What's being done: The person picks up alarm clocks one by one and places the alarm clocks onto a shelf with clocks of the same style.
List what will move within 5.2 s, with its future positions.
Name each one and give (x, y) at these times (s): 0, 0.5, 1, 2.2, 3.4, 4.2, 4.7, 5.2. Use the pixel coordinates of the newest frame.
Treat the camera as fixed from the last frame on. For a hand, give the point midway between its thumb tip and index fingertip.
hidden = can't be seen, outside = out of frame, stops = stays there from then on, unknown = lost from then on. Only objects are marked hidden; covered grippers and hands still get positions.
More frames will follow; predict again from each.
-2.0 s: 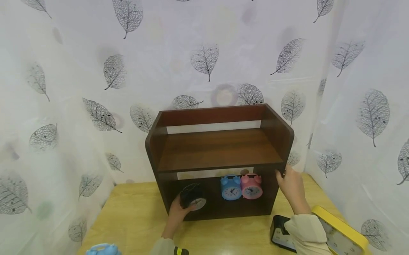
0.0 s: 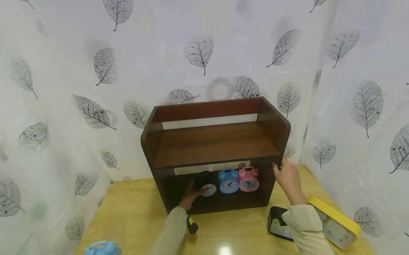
left hand: (204, 185) (205, 185) (206, 183) (206, 183) (195, 189) (176, 205) (152, 215) (126, 226)

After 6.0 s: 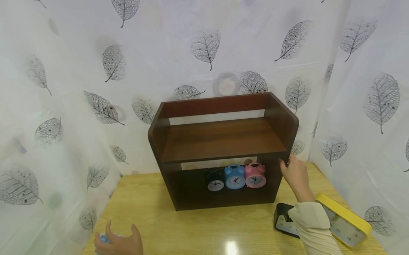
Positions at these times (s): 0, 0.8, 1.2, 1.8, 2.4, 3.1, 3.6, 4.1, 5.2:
blue twin-bell alarm clock: (110, 242) (116, 239) (120, 238) (123, 235) (133, 228) (145, 220) (149, 217) (148, 218) (151, 220)
left hand: (119, 226) (115, 233) (116, 234) (121, 232) (129, 227) (143, 218) (149, 218) (144, 217) (151, 222)

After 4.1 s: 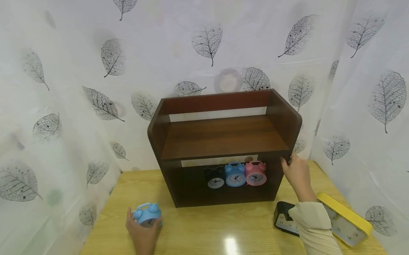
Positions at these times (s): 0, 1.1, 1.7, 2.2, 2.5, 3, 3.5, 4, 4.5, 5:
blue twin-bell alarm clock: (148, 216) (151, 218) (154, 219) (156, 220) (158, 221) (164, 214) (177, 208) (187, 202) (190, 195) (194, 188)
left hand: (144, 214) (151, 219) (152, 218) (152, 219) (156, 220) (162, 214) (174, 206) (181, 199) (187, 193) (190, 185)

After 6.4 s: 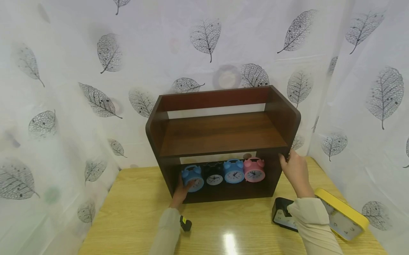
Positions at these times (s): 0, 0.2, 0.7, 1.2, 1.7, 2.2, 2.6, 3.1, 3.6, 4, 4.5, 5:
black rectangular alarm clock: (288, 215) (288, 215) (288, 215) (288, 215) (288, 215) (288, 215) (288, 215) (288, 215) (288, 215) (288, 215) (288, 215) (298, 228)
left hand: (186, 176) (186, 175) (185, 179) (184, 179) (186, 186) (184, 184) (165, 173) (167, 167) (168, 168) stops
right hand: (284, 155) (284, 155) (284, 155) (284, 155) (284, 156) (285, 157) (284, 156) (286, 160) (300, 176) (307, 194) (308, 206) (292, 212)

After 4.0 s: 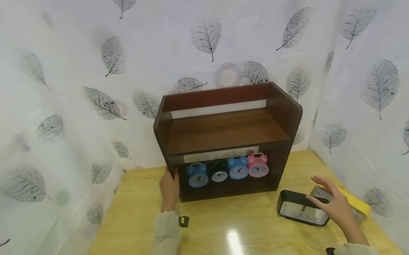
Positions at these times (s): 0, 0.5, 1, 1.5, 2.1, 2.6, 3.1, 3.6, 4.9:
right hand: (310, 185) (312, 198) (297, 204) (294, 205) (305, 205) (308, 203) (316, 207) (312, 211) (313, 215)

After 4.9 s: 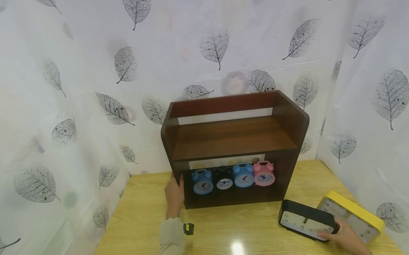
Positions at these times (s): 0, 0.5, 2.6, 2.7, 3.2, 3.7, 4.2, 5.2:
black rectangular alarm clock: (307, 221) (307, 222) hidden (273, 167) (252, 145) (233, 120) (214, 111) (202, 114)

